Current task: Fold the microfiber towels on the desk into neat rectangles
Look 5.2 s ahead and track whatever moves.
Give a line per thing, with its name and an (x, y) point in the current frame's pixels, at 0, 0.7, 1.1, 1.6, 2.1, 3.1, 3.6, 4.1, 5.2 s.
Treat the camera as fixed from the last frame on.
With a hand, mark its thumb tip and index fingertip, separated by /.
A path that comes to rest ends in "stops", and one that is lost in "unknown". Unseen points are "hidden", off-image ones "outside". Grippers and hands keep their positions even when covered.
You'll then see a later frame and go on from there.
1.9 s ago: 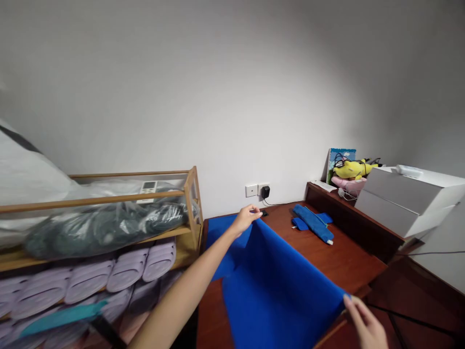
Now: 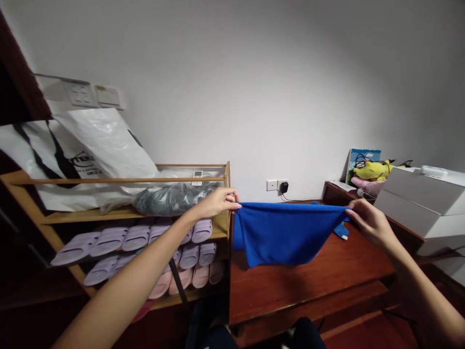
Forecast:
royal blue microfiber towel: (286, 234) (280, 283) (273, 271) (270, 270) (269, 268) (269, 268) (269, 268) (267, 277) (267, 285)
royal blue microfiber towel: (238, 238) (238, 238) (238, 238) (238, 238) (238, 238) (238, 238) (238, 238) (258, 226) (259, 240)
left hand: (243, 208)/(239, 206) (232, 251)/(226, 255) (240, 232)/(234, 236) (240, 228)/(238, 230) (247, 233)/(245, 227) (263, 285)/(261, 265) (255, 302)/(256, 279) (257, 281)/(257, 264) (250, 286)/(250, 275)
right hand: (346, 212)/(348, 212) (330, 240)/(331, 242) (303, 226)/(305, 230) (295, 230)/(297, 230) (281, 233)/(282, 227) (266, 274)/(268, 257) (282, 284)/(282, 266) (281, 268)/(280, 255) (292, 275)/(290, 266)

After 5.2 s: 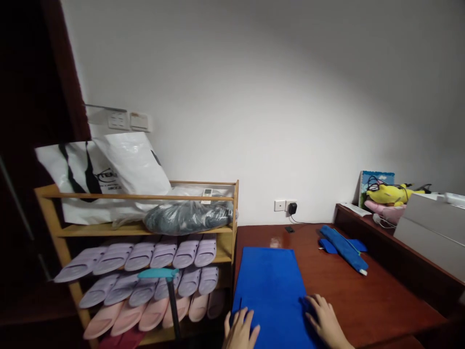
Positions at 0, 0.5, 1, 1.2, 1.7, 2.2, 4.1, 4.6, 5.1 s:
royal blue microfiber towel: (275, 328) (274, 320) (287, 318) (293, 319) (292, 309) (277, 287) (272, 282) (269, 274) (266, 266)
left hand: (256, 328)/(255, 312) (249, 309)/(247, 302) (242, 283)/(235, 291) (238, 276)/(230, 284) (238, 250)/(235, 255) (250, 234)/(246, 240) (264, 308)/(266, 285) (263, 295)/(264, 274) (258, 305)/(260, 280)
right hand: (305, 318)/(302, 305) (310, 311)/(312, 305) (338, 296)/(337, 300) (351, 296)/(347, 290) (350, 266)/(347, 259) (306, 236)/(308, 244) unknown

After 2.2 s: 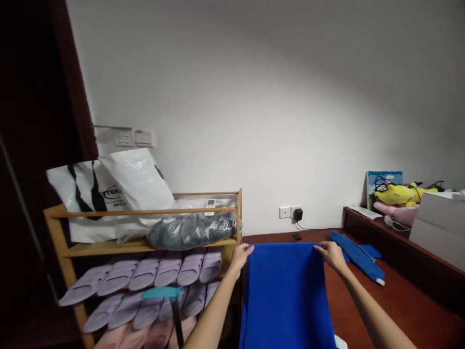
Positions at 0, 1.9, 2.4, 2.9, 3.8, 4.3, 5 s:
royal blue microfiber towel: (288, 296) (283, 289) (278, 281) (275, 273) (271, 255) stops
lighter blue microfiber towel: (357, 257) (357, 257) (357, 257) (357, 257) (357, 257) (352, 246) (340, 286)
left hand: (257, 241)/(253, 247) (276, 319)/(277, 294) (273, 304)/(273, 282) (269, 315)/(270, 289) (267, 286)/(268, 270) stops

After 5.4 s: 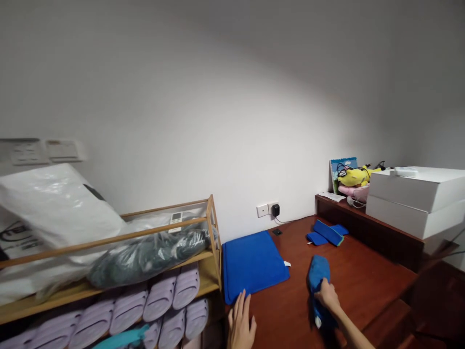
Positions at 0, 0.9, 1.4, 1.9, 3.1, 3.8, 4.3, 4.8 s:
lighter blue microfiber towel: (320, 288) (305, 303) (291, 311) (304, 328) (294, 332) (307, 326) (296, 330) (294, 331)
left hand: (246, 317)/(250, 295) (304, 348)/(297, 313) (288, 342)/(291, 318) outside/(292, 336) outside/(279, 326) outside/(274, 330) outside/(251, 342) outside/(225, 340)
right hand: (321, 292)/(322, 283) (312, 318)/(305, 292) (301, 326)/(294, 306) (327, 310)/(319, 294) (290, 345)/(283, 322) (371, 298)/(361, 286) (314, 338)/(305, 314) (364, 303)/(352, 289)

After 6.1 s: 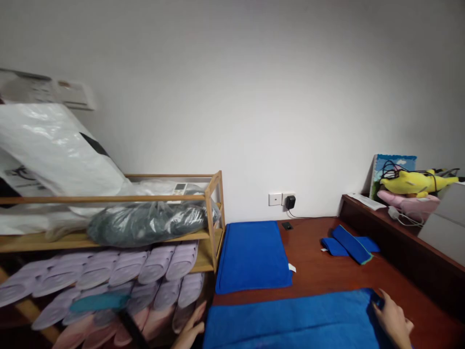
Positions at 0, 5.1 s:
lighter blue microfiber towel: (291, 325) (350, 324)
left hand: (207, 318)/(212, 302) (298, 262)/(292, 263)

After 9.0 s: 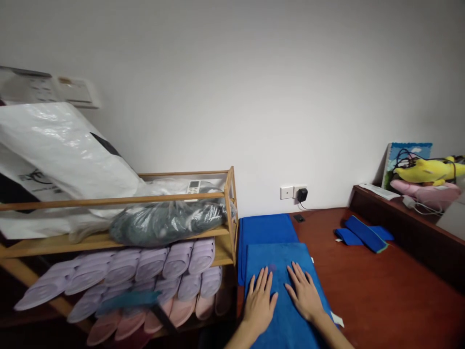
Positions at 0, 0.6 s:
left hand: (276, 298)/(275, 274) outside/(277, 321)
right hand: (286, 290)/(287, 269) outside/(319, 315)

